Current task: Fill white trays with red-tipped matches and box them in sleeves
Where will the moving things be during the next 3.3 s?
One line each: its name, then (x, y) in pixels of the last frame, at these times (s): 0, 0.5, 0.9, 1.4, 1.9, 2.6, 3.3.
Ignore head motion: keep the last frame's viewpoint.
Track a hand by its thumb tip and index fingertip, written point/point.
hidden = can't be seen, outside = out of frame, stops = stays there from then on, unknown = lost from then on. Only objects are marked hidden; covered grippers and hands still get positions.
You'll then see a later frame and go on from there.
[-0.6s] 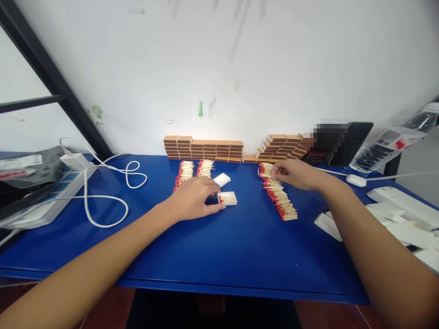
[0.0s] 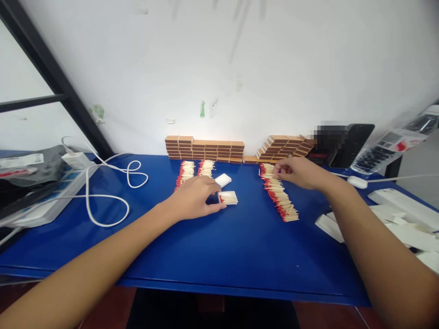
small bunch of red-tipped matches: hidden (269, 173) (267, 174) (229, 195) (228, 195) hidden hidden
right hand: (275, 176)/(278, 178) (273, 178)/(275, 180) (268, 176)/(275, 179) (236, 195)/(240, 200) (236, 195)/(237, 199) (276, 182)/(277, 181) (276, 184)/(280, 184)

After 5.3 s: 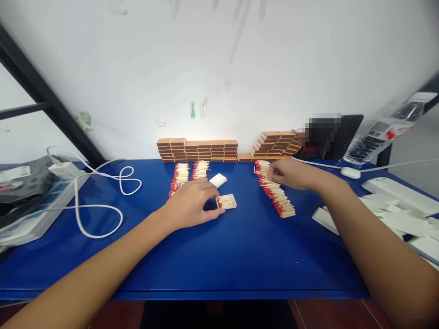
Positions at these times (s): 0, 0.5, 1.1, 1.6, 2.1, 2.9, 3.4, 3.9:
small bunch of red-tipped matches: hidden hidden (265, 182) (233, 185) (225, 198) hidden hidden hidden

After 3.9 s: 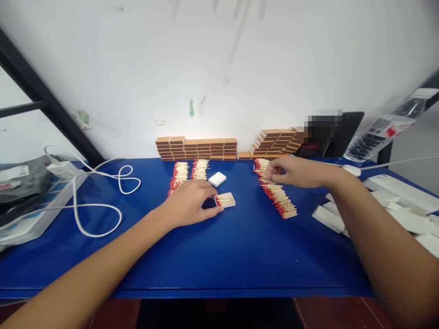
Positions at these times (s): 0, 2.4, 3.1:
small bunch of red-tipped matches: hidden (270, 178) (224, 199)
right hand: (264, 182)/(276, 182) (275, 181)/(281, 181) (230, 201)/(234, 204)

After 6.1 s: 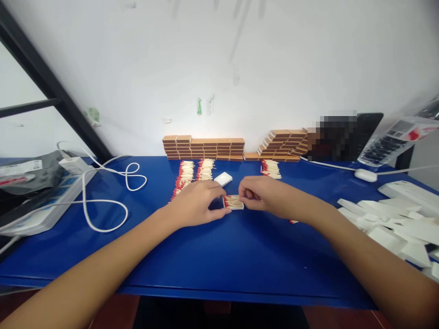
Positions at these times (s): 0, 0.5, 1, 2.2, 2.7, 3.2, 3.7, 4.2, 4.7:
small bunch of red-tipped matches: hidden hidden hidden (274, 178) (236, 198) (233, 200) hidden hidden hidden
right hand: (242, 201)/(246, 203) (246, 194)/(250, 200) (283, 180)/(283, 180) (276, 182)/(284, 181) (244, 202)/(249, 201) (242, 203)/(245, 205) (271, 170)/(276, 171) (280, 185)/(284, 184) (276, 184)/(283, 184)

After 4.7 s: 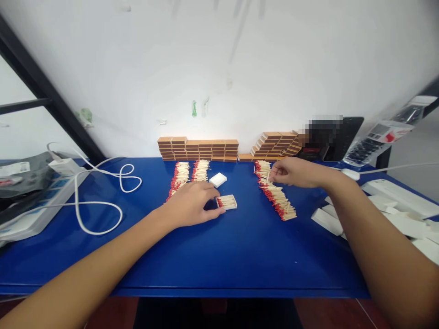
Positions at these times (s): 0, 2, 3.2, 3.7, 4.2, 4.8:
small bunch of red-tipped matches: hidden hidden hidden hidden (264, 179) (228, 200)

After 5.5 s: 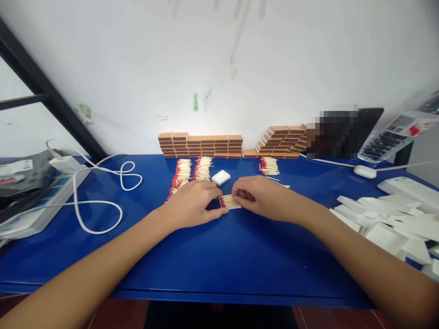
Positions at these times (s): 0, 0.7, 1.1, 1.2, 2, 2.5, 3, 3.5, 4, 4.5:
right hand: (239, 198)/(239, 203) (231, 199)/(234, 202) (234, 199)/(235, 204) (235, 197)/(235, 202) (231, 200)/(236, 203) (233, 200)/(239, 203) (236, 181)/(227, 177) (261, 155)/(261, 154) (251, 155)/(248, 151) (255, 150)/(255, 149)

